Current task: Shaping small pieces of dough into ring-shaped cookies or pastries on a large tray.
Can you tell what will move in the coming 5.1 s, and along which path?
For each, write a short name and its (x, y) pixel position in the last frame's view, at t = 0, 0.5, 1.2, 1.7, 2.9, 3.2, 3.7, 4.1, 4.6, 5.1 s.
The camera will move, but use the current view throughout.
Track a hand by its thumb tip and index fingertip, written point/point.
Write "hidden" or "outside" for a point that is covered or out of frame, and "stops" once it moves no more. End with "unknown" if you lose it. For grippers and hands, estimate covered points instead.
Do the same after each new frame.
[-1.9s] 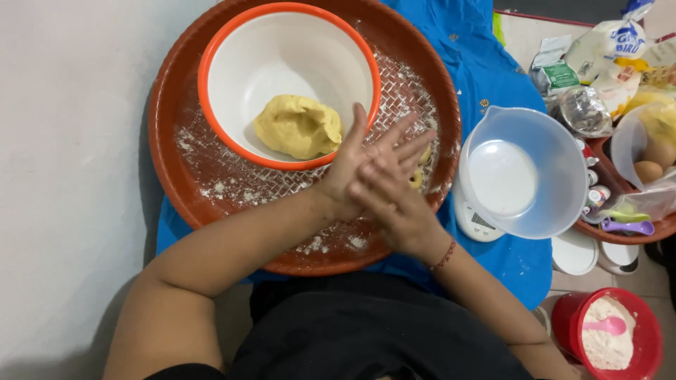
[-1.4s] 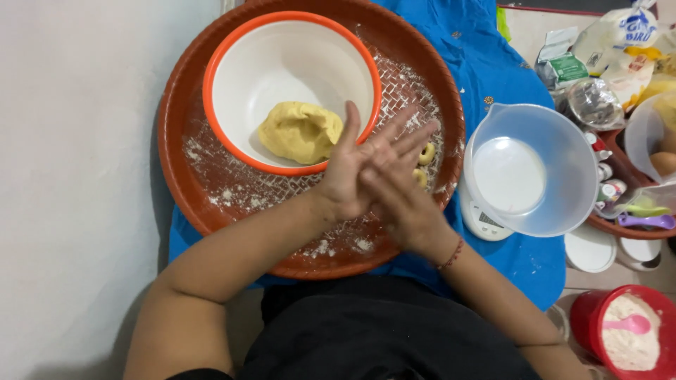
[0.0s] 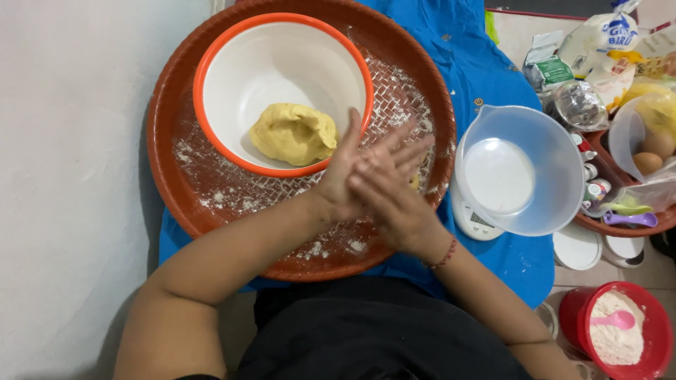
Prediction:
left hand: (340, 109)/(412, 124) (347, 110)/(419, 121) (366, 134)/(428, 153) (366, 141)/(431, 154) (344, 108)/(423, 127) (360, 123)/(428, 146) (357, 118)/(426, 139) (371, 135)/(426, 161) (356, 129)/(431, 151) (346, 116)/(417, 133)
right hand: (365, 210)/(357, 177) (368, 213)/(359, 179) (368, 210)/(368, 164) (366, 207)/(363, 174) (376, 201)/(369, 165) (357, 226)/(343, 192) (356, 215)/(349, 186) (349, 230)/(343, 194) (356, 223)/(347, 191) (354, 218)/(347, 185)

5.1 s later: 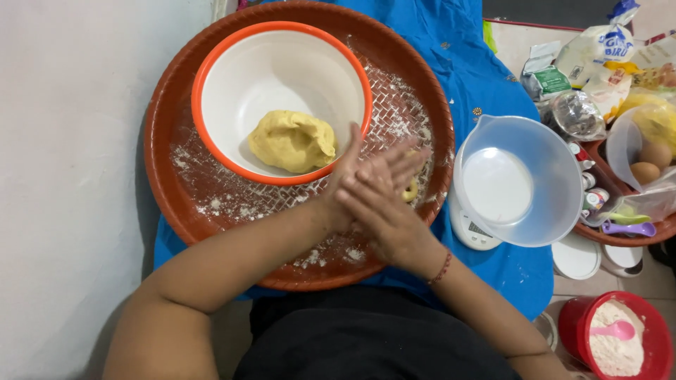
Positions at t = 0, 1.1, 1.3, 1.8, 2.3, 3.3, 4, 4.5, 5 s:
small yellow dough piece (ring): hidden (386, 175) (382, 179) (373, 188) (364, 168) (360, 170) (369, 174) (365, 173) (363, 170)
left hand: (344, 121)/(415, 138) (334, 106)/(414, 117) (360, 145)/(426, 150) (344, 122)/(415, 135) (313, 105)/(399, 105) (322, 103)/(399, 94) (330, 104)/(407, 98) (332, 110)/(405, 99) (332, 103)/(402, 95)
right hand: (352, 223)/(345, 189) (376, 191)/(379, 146) (357, 212)/(355, 167) (371, 216)/(367, 158) (365, 249)/(383, 162) (374, 239)/(380, 159) (415, 229)/(375, 165) (348, 250)/(363, 177) (385, 250)/(375, 164)

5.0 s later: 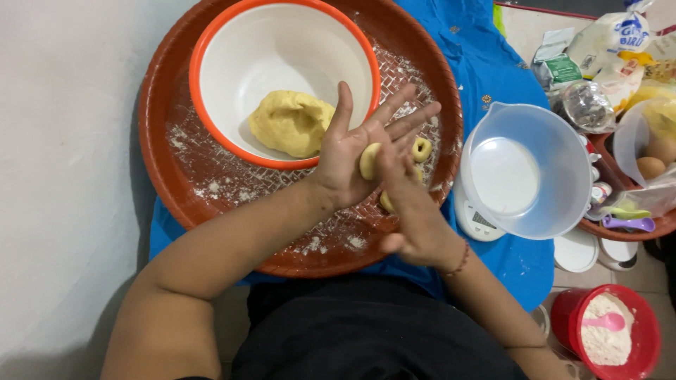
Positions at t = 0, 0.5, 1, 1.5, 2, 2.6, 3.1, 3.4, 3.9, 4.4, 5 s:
small yellow dough piece (ring): (371, 160) (382, 166) (404, 171) (423, 147) (425, 150) (425, 153) (426, 159) (425, 165) (419, 151) (426, 158) (421, 157)
left hand: (340, 87)/(414, 82) (357, 91)/(428, 90) (378, 99)/(419, 88) (426, 158)/(419, 147) (425, 159)/(423, 148) (424, 163)/(422, 153) (424, 170)/(423, 159) (426, 174)/(422, 166) (419, 160)/(417, 151) (426, 168)/(417, 160) (416, 168)/(410, 155)
right hand: (392, 244)/(384, 154) (441, 184)/(420, 147) (398, 183)/(416, 162) (441, 158)/(437, 138) (431, 157)/(430, 151) (426, 164)/(429, 157) (427, 167)/(430, 163) (424, 170)/(426, 167) (425, 165)/(424, 143) (428, 166)/(425, 164) (449, 165)/(424, 165)

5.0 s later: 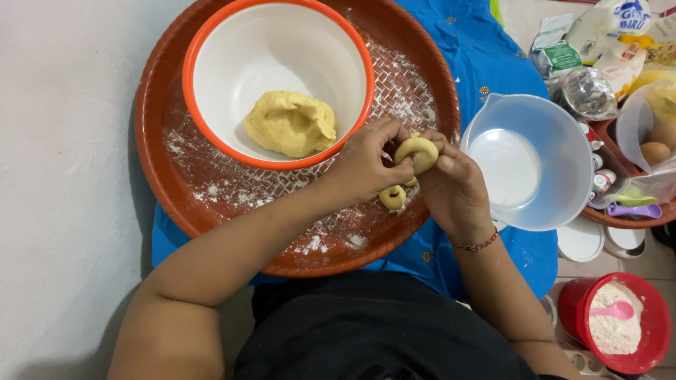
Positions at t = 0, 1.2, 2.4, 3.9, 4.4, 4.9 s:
left hand: (413, 165)/(406, 152) (429, 169)/(430, 133) (417, 167)/(414, 110) (417, 157)/(417, 139) (423, 151)/(415, 120) (420, 152)/(409, 102)
right hand: (444, 160)/(420, 161) (431, 154)/(422, 155) (443, 152)/(411, 155) (425, 161)/(429, 140) (422, 158)/(425, 143) (432, 154)/(433, 139)

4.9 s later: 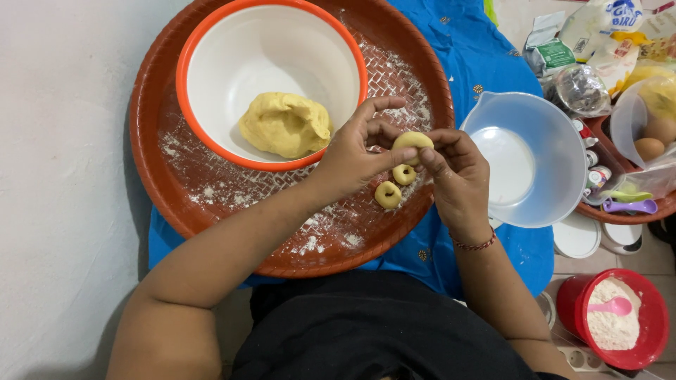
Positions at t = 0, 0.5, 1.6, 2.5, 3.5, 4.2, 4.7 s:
small yellow dough piece (ring): (413, 144) (418, 138) (371, 165) (420, 156) (385, 187) (367, 218) (367, 218)
left hand: (413, 151)/(401, 102) (408, 145)/(397, 98) (337, 94)/(418, 97) (427, 174)/(429, 135) (396, 140)/(400, 99) (387, 125)/(383, 80) (313, 67)/(313, 44)
right hand: (425, 152)/(427, 137) (429, 150)/(435, 129) (391, 237)/(384, 154) (416, 163)/(447, 133) (394, 196)/(396, 173) (388, 205)/(361, 188) (368, 213)/(363, 204)

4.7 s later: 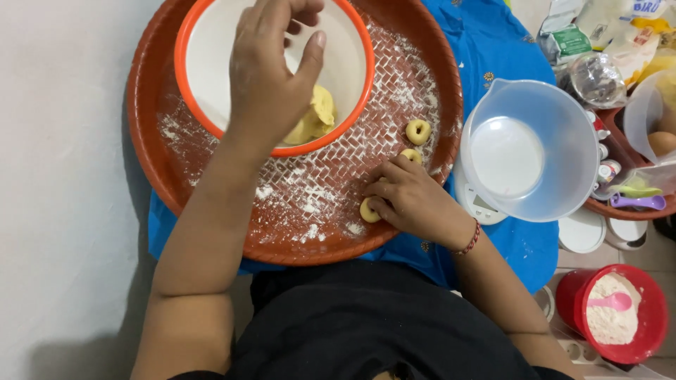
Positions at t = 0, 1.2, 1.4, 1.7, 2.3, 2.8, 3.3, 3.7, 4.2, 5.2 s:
large yellow dough lump: (311, 116) (291, 113) (289, 111) (289, 111) (285, 110) (287, 111) (284, 111) (292, 112) (275, 104) (275, 104)
small ragged yellow dough piece: hidden hidden hidden (303, 81) (308, 62) (300, 60) (316, 93) (376, 124) (408, 131) (417, 121)
left hand: (320, 47)/(322, 21) (264, 108)/(281, 78) (267, 99)/(286, 83) (262, 88)/(283, 86) (267, 89)/(276, 93) (281, 97)/(279, 94) (260, 96)/(283, 88) (272, 102)/(285, 86) (394, 109)/(402, 79) (405, 119)/(407, 135)
right hand: (373, 203)/(368, 193) (310, 100)/(301, 70) (304, 97)/(298, 76) (297, 91)/(293, 86) (312, 63)/(299, 53) (288, 92)/(296, 51) (306, 104)/(301, 98) (387, 151)/(378, 108) (416, 143)/(443, 121) (405, 136)/(432, 101)

